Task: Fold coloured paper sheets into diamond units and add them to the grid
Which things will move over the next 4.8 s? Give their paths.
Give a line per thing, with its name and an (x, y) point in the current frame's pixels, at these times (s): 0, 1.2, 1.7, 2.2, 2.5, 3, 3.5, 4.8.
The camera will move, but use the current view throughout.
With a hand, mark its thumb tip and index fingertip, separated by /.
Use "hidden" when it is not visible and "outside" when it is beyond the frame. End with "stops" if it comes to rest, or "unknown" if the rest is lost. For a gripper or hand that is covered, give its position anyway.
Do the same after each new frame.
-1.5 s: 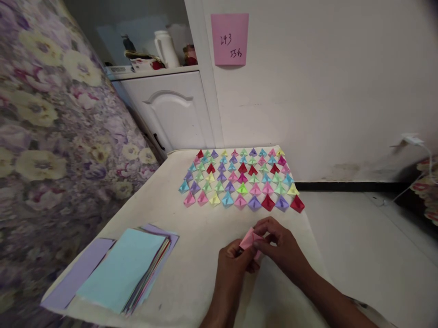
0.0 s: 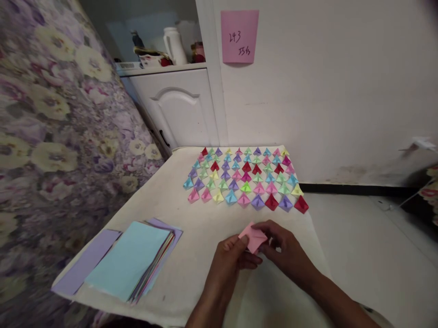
left hand: (250, 235)/(257, 243) (257, 244)/(258, 250) (259, 242)/(258, 250) (254, 238)/(256, 243) (252, 237)/(255, 242) (254, 238)/(255, 244) (256, 238)/(257, 243) (260, 243)/(257, 237)
right hand: (264, 247)/(254, 231) (256, 237)/(258, 243) (256, 241)/(258, 244) (257, 239)/(259, 240) (255, 238)/(260, 243) (255, 238)/(261, 243) (257, 236)/(259, 238) (258, 237)/(257, 240)

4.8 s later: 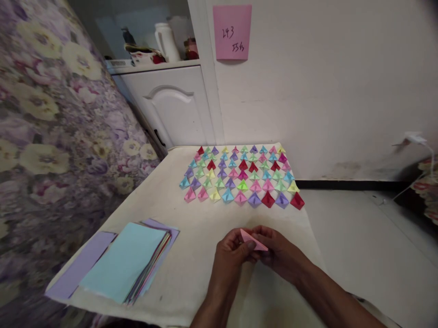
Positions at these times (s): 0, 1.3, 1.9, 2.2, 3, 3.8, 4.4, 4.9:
left hand: (256, 241)/(253, 235) (248, 235)/(252, 239) (252, 238)/(252, 239) (251, 237)/(251, 237) (254, 241)/(255, 239) (251, 237)/(254, 234) (253, 237)/(253, 243) (257, 239)/(259, 239)

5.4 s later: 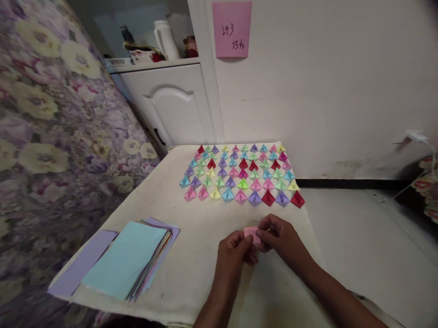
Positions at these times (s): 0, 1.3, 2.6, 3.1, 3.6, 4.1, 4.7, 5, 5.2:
right hand: (258, 232)/(262, 233) (257, 232)/(258, 233) (259, 234)/(259, 231) (257, 237)/(254, 241) (255, 233)/(255, 235) (257, 234)/(258, 236) (261, 237)/(255, 243) (261, 241)/(253, 245) (260, 241)/(252, 246)

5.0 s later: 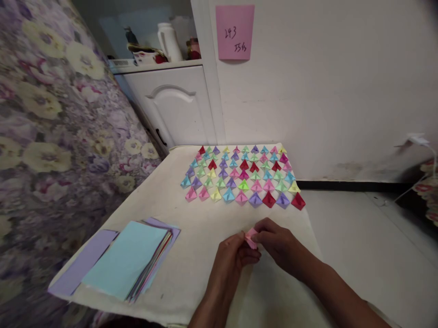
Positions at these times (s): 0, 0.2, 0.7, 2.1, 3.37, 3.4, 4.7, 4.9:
left hand: (247, 235)/(256, 243) (249, 234)/(255, 243) (250, 234)/(255, 240) (253, 238)/(255, 239) (252, 242)/(254, 244) (252, 242)/(254, 245) (252, 238)/(256, 242) (258, 241)/(259, 248)
right hand: (262, 243)/(254, 247) (261, 242)/(252, 247) (259, 239)/(258, 234) (257, 239)/(255, 236) (258, 243)/(246, 242) (258, 244)/(246, 242) (262, 239)/(257, 239) (257, 236)/(256, 235)

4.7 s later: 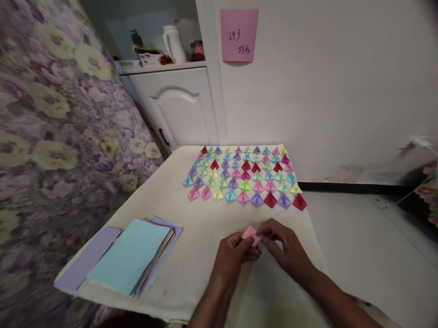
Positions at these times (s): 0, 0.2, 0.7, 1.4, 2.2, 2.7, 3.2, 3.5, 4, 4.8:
pink folded paper: (253, 236) (255, 240) (258, 243) (257, 243) (255, 245) (252, 240) (258, 233) stops
left hand: (254, 237)/(257, 241) (260, 240)/(261, 247) (262, 242)/(261, 247) (260, 241)/(255, 239) (259, 244)/(255, 247) (258, 242)/(254, 235) (252, 237)/(251, 239) (251, 236)/(252, 239) (248, 237)/(251, 244) (251, 241)/(258, 242)

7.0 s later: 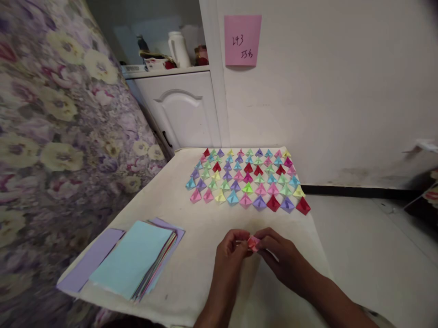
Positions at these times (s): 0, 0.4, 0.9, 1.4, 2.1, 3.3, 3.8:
left hand: (249, 240)/(251, 238) (254, 243)/(252, 238) (255, 244)/(254, 246) (255, 244)/(256, 244) (249, 241)/(249, 242) (254, 242)/(251, 230) (252, 244)/(259, 244)
right hand: (263, 250)/(257, 254) (263, 250)/(256, 252) (261, 254)/(253, 258) (262, 250)/(255, 250) (255, 252)/(251, 244) (261, 243)/(256, 247) (263, 244)/(258, 248)

